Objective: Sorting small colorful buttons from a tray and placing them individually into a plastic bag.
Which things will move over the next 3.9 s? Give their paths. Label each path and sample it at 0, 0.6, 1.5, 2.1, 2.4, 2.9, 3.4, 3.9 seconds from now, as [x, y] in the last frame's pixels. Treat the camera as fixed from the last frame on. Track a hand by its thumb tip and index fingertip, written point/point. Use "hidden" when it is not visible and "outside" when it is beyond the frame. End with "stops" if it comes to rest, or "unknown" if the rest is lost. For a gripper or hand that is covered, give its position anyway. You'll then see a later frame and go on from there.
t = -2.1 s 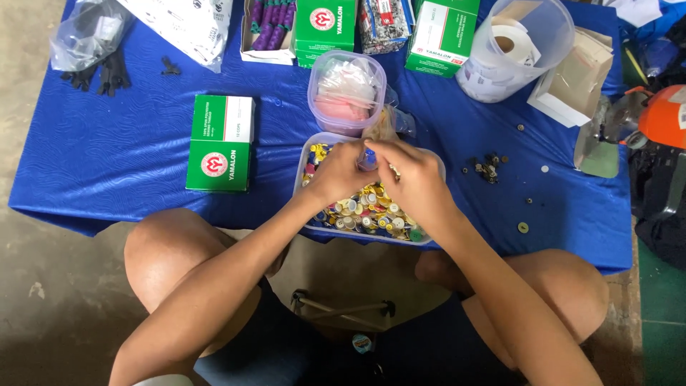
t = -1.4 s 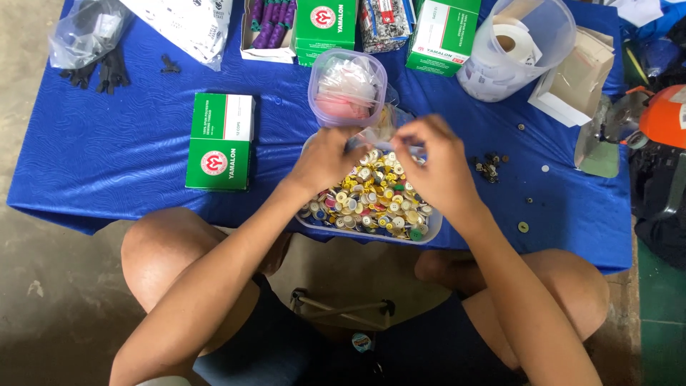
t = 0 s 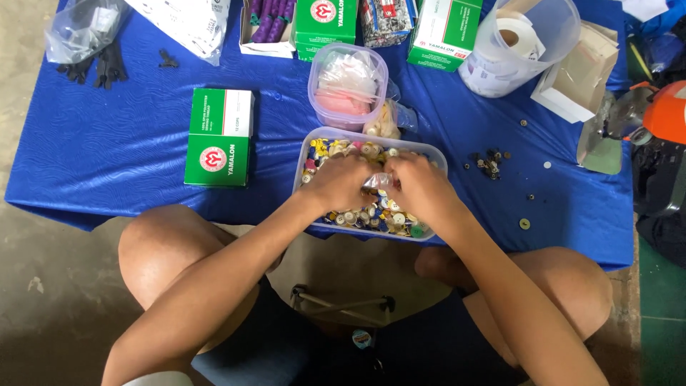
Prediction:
small clear plastic bag: [377, 181] [375, 187] [371, 185] [367, 182] [366, 176] [362, 148] [360, 140] [356, 137]
small blue button: hidden hidden hidden hidden hidden [376, 175] [377, 167] [386, 158]
left hand: [378, 200]/[384, 174] [372, 202]/[375, 186] [363, 195]/[362, 180] [360, 195]/[355, 179] [366, 191]/[358, 178] [377, 167]/[371, 160] [374, 158]/[372, 150] [370, 159]/[371, 146]
right hand: [389, 185]/[389, 176] [398, 169]/[392, 170] [378, 201]/[383, 187] [369, 201]/[384, 195] [371, 197]/[377, 196] [377, 173]/[377, 164] [378, 163]/[376, 157] [386, 154]/[387, 150]

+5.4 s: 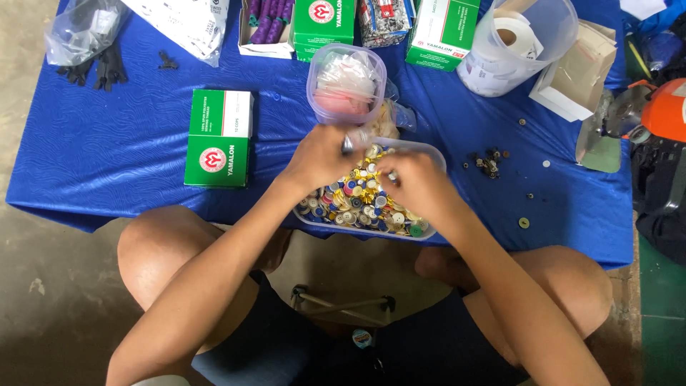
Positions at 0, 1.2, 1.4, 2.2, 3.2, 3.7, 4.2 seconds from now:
small clear plastic bag: [357, 140] [359, 147] [364, 149] [361, 145] [367, 158] [350, 125] [358, 142]
left hand: [370, 151]/[362, 147] [367, 153]/[375, 148] [371, 159]/[381, 150] [369, 151]/[382, 141] [381, 167]/[369, 166] [366, 134]/[364, 135] [367, 151]/[360, 141]
right hand: [385, 175]/[375, 169] [374, 159]/[371, 155] [383, 151]/[376, 149] [386, 142]/[380, 141] [391, 156]/[370, 147] [391, 169]/[388, 163] [394, 158]/[388, 152]

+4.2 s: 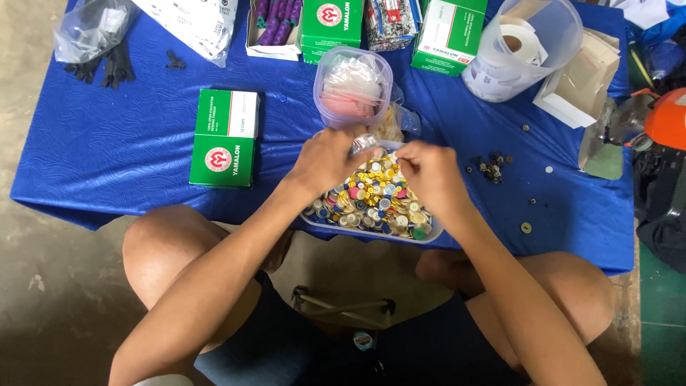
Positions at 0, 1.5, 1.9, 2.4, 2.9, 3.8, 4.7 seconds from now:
small clear plastic bag: [364, 144] [346, 150] [342, 177] [343, 161] [341, 154] hidden [347, 156]
left hand: [374, 153]/[367, 143] [351, 160]/[349, 154] [335, 200]/[333, 175] [340, 170]/[335, 160] [339, 162]/[333, 156] [329, 167]/[327, 163] [350, 167]/[346, 157]
right hand: [400, 161]/[394, 155] [346, 189]/[339, 184] [359, 196]/[357, 193] [353, 187]/[350, 178] [360, 179]/[357, 180] [369, 173]/[371, 175] [359, 174]/[355, 173]

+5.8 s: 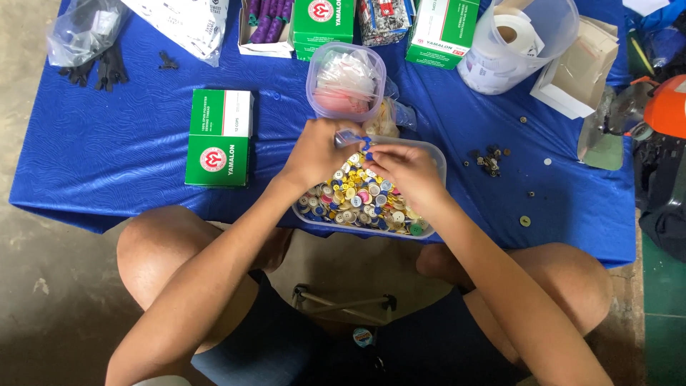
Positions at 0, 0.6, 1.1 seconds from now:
small clear plastic bag: [348, 138] [353, 142] [363, 155]
left hand: [357, 142]/[369, 135] [368, 148]/[380, 139] [384, 165]/[382, 161]
right hand: [372, 155]/[366, 148] [381, 155]/[373, 144] [387, 144]/[373, 135]

